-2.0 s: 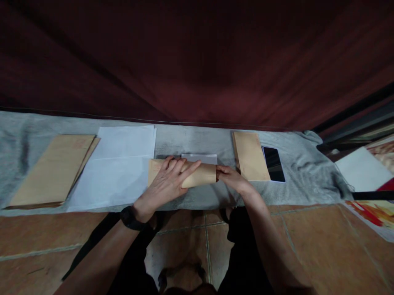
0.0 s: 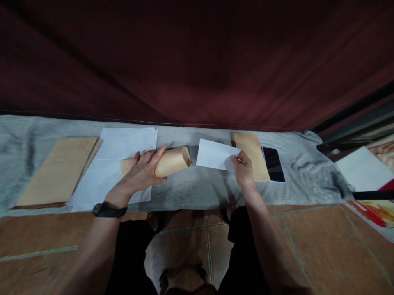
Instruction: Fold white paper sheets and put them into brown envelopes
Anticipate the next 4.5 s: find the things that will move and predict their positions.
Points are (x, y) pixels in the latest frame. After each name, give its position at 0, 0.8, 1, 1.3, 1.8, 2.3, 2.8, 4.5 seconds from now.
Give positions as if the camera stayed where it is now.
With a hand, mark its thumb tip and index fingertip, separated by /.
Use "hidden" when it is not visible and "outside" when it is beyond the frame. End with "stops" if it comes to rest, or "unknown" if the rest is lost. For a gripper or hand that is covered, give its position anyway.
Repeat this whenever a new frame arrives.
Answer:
brown paper envelope: (158, 163) (163, 164) (168, 163) (176, 165) (180, 166) (190, 155) (189, 152) (194, 155)
folded white paper sheet: (218, 156) (209, 162) (206, 162) (208, 167) (212, 160) (219, 154) (218, 154) hidden
left hand: (164, 177)/(164, 147) (170, 177)/(171, 148) (174, 177)/(176, 148) (181, 179)/(186, 151) (185, 180)/(191, 153) (190, 170)/(186, 148) (193, 161)/(193, 165) unknown
right hand: (230, 158)/(230, 158) (221, 160)/(219, 161) (217, 161)/(216, 164) (207, 164)/(207, 171) (205, 166)/(204, 174) (213, 159)/(210, 166) (212, 160)/(210, 166) (207, 178)/(210, 162)

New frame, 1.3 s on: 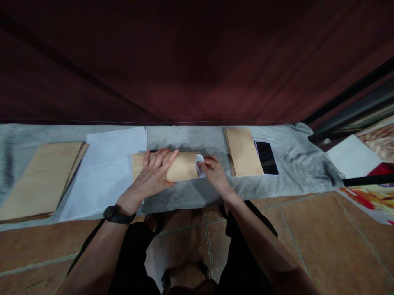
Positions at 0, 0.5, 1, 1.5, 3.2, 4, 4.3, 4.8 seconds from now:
brown paper envelope: (167, 166) (172, 167) (181, 154) (179, 152) (187, 154) stops
folded white paper sheet: (200, 166) (204, 158) (210, 151) (209, 152) hidden hidden hidden hidden
left hand: (174, 180)/(176, 151) (178, 180)/(182, 153) (182, 170)/(176, 148) (185, 161)/(185, 164) unknown
right hand: (199, 163)/(200, 170) (197, 165)/(197, 173) (205, 157)/(202, 165) (204, 158)/(202, 164) (201, 176)/(203, 160) (199, 177)/(200, 168) (199, 176)/(200, 168) (200, 177)/(199, 172)

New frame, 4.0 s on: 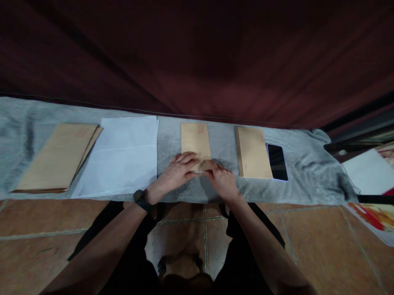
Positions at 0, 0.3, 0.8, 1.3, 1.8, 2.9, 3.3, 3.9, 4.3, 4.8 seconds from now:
left hand: (194, 174)/(201, 164) (193, 173)/(200, 167) (194, 174)/(201, 170) (195, 177)/(201, 171) (192, 169)/(196, 167) (200, 189)/(201, 171) (199, 191)/(193, 171) (191, 190)/(190, 170) (195, 191)/(197, 172) (198, 190)/(196, 173)
right hand: (206, 172)/(208, 163) (206, 172)/(208, 164) (207, 172)/(206, 168) (207, 174)/(203, 166) (209, 169)/(206, 165) (192, 182)/(194, 164) (199, 184)/(204, 165) (190, 191)/(193, 172) (195, 189)/(197, 170) (201, 188)/(204, 169)

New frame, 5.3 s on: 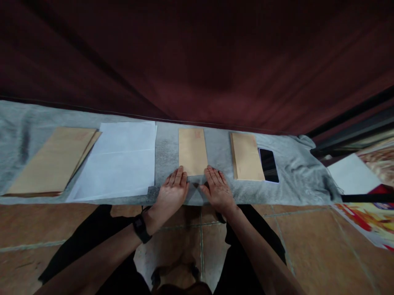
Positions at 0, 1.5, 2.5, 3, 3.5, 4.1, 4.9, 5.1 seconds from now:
brown paper envelope: (193, 151) (194, 150) (193, 148) (204, 144) (194, 156) (193, 158) (193, 155) (194, 155)
left hand: (186, 183)/(186, 175) (198, 169)/(204, 161) (195, 172)/(186, 154) (201, 169)/(198, 164) (188, 177)/(181, 174) (203, 149)/(205, 139) (202, 184)/(207, 171) (200, 197)/(203, 178)
right hand: (202, 186)/(205, 170) (194, 186)/(194, 173) (198, 179)/(196, 168) (209, 166)/(208, 170) (203, 178)/(196, 176) (193, 192)/(198, 173) (206, 177)/(207, 165) (202, 180)/(203, 167)

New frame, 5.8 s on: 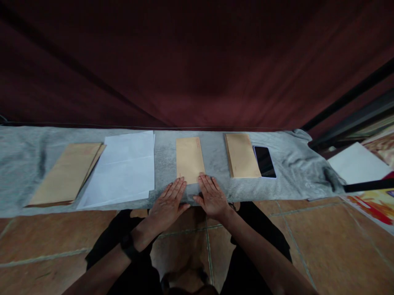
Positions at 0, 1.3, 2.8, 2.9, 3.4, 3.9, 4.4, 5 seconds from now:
brown paper envelope: (190, 159) (193, 152) (195, 158) (195, 158) (195, 159) (195, 159) (196, 159) (210, 148)
left hand: (188, 203)/(187, 184) (183, 171)/(177, 161) (191, 179)/(185, 174) (191, 179)/(185, 174) (193, 179)/(185, 174) (192, 179)/(186, 175) (193, 176)/(186, 174) (188, 162)/(190, 163)
right hand: (195, 197)/(198, 179) (204, 167)/(206, 166) (204, 170)/(204, 158) (201, 171)/(203, 159) (200, 157)/(204, 148) (198, 161)/(203, 150) (192, 185)/(196, 169) (215, 164)/(209, 159)

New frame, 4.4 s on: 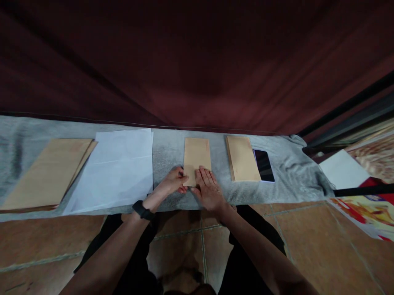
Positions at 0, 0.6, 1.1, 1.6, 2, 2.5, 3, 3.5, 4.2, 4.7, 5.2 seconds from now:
brown paper envelope: (198, 161) (214, 150) (188, 150) (195, 157) (195, 159) stops
left hand: (193, 179)/(187, 176) (191, 165)/(192, 166) (197, 174)/(195, 168) (192, 178)/(186, 167) (189, 182)/(184, 166) (198, 171)/(199, 161) (206, 158)/(208, 149) (200, 193)/(202, 177) (198, 205)/(194, 183) stops
right hand: (192, 188)/(196, 172) (219, 168)/(212, 162) (206, 171)/(207, 173) (205, 177)/(208, 183) (199, 183)/(200, 172) (190, 195)/(196, 177) (195, 192)/(203, 176) (201, 190)/(205, 176) (201, 199)/(202, 183) (200, 199)/(200, 183) (199, 200)/(198, 184)

